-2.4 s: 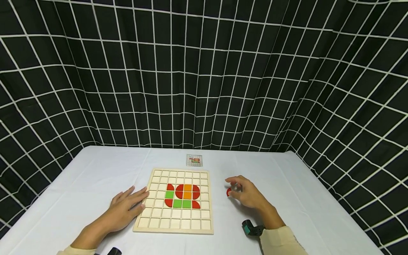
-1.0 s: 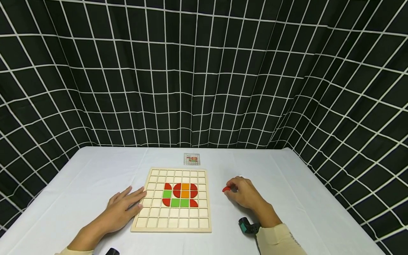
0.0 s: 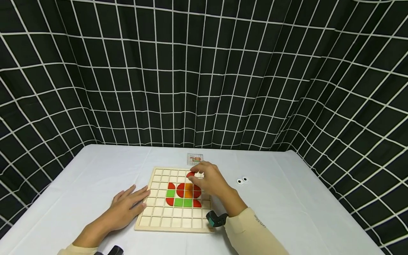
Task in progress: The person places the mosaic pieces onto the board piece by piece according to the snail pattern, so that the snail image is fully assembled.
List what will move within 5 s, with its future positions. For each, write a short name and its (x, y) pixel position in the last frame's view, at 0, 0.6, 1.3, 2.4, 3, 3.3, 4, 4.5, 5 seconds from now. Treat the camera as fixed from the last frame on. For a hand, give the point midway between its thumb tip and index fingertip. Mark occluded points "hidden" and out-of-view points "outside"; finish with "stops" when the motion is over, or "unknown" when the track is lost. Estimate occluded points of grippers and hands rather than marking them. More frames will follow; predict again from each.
red quarter-circle mosaic tile: (191, 174) (168, 180) (164, 184) stops
right hand: (193, 175) (169, 180) (167, 184) (167, 186) (191, 167) (216, 160) (248, 168) (249, 177) (249, 178)

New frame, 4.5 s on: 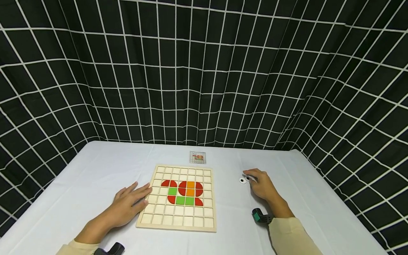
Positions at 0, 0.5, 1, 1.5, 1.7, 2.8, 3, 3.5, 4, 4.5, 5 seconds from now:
white eye mosaic tile: (247, 178) (247, 178) (249, 178) (244, 172) (238, 171) (186, 166) (180, 167) (175, 173) (175, 175) stops
right hand: (252, 176) (252, 178) (252, 178) (246, 173) (240, 172) (187, 167) (182, 168) (176, 173) (176, 175) (176, 176) (184, 165)

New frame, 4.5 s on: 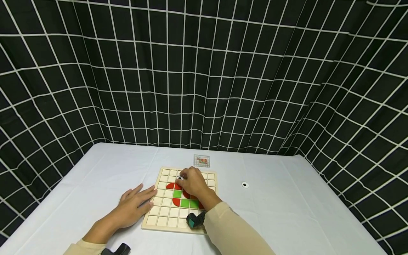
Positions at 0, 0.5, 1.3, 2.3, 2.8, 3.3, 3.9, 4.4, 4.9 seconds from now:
white eye mosaic tile: (245, 185) (245, 185) (245, 185) (245, 185) (244, 185) (242, 184) (222, 168) (203, 164) hidden
right hand: (181, 178) (190, 168) (233, 159) (250, 181) (247, 185) (245, 186) (224, 171) (206, 166) unknown

